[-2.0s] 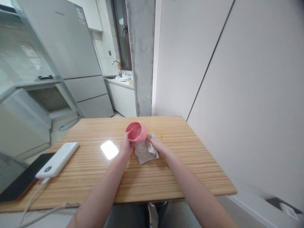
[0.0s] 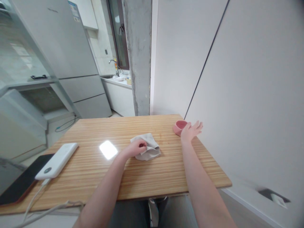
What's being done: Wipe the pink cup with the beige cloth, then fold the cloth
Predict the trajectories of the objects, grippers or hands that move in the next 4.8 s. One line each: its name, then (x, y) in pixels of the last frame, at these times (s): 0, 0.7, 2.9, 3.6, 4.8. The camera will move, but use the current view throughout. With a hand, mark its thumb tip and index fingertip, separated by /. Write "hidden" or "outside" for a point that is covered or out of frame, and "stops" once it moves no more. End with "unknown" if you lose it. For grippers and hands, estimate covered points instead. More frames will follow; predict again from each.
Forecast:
beige cloth: (147, 146) (143, 137) (144, 136) (143, 137) (141, 140)
left hand: (145, 148)/(146, 150) (122, 130)/(122, 132) (126, 134)/(126, 136) (125, 140)/(123, 135) (142, 134)/(143, 139)
right hand: (189, 124)/(193, 121) (160, 131)/(159, 127) unknown

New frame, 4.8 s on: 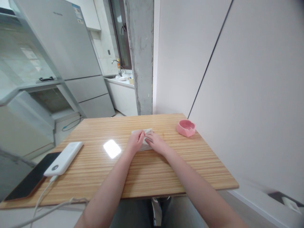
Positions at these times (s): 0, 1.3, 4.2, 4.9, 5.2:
beige cloth: (144, 139) (200, 152) (200, 152) (113, 164) (85, 169)
right hand: (146, 139)/(145, 136) (147, 142)/(140, 138) (131, 141)/(131, 130) (129, 164)/(124, 157) (137, 156)/(133, 152)

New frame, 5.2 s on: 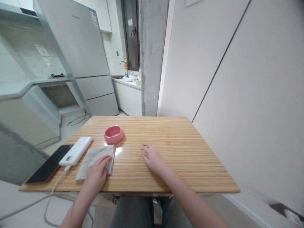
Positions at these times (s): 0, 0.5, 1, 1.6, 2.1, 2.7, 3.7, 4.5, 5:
pink cup: (114, 134) (114, 134) (114, 134) (115, 132) (134, 127) (154, 139) (155, 140) (155, 140) (154, 138)
beige cloth: (96, 161) (100, 160) (100, 160) (100, 160) (100, 160) (100, 160) (102, 161) (174, 126) (159, 139)
left hand: (104, 168)/(111, 159) (143, 144)/(144, 142) (155, 142)/(157, 139) (125, 129)/(122, 126) (139, 133)/(137, 136) (159, 148)/(158, 149) (99, 157)/(88, 155) (146, 130)/(145, 130) (148, 136)/(150, 137)
right hand: (143, 154)/(139, 150) (157, 137)/(155, 129) (155, 139)/(153, 139) (154, 138)/(152, 138) (157, 131)/(155, 130) (158, 132)/(156, 130) (167, 126)/(159, 130) (171, 126)/(170, 124) (153, 149)/(152, 144)

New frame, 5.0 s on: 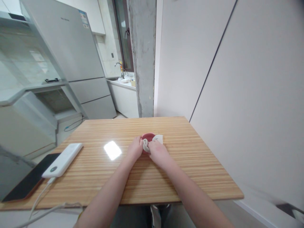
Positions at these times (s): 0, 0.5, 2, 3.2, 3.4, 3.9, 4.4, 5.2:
pink cup: (148, 141) (141, 138) (142, 132) (142, 133) (143, 133) (143, 135) (144, 137) (142, 134)
left hand: (142, 139)/(145, 140) (137, 136)/(138, 129) (143, 135)/(133, 126) (143, 135)/(133, 126) (141, 134)/(136, 128) (141, 134)/(139, 130) (142, 135)/(140, 131) (142, 134)/(134, 128)
right hand: (147, 153)/(147, 148) (146, 149)/(145, 149) (144, 143)/(143, 142) (145, 144)/(143, 142) (144, 144)/(143, 144) stops

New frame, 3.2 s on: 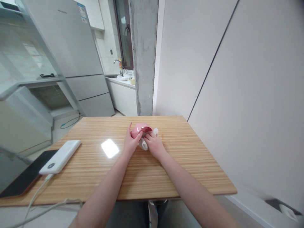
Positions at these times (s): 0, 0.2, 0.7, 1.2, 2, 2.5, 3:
left hand: (142, 133)/(133, 124) (140, 132)/(136, 126) (140, 132)/(138, 128) (142, 133)/(140, 129) (142, 132)/(134, 126) (143, 134)/(132, 124) unknown

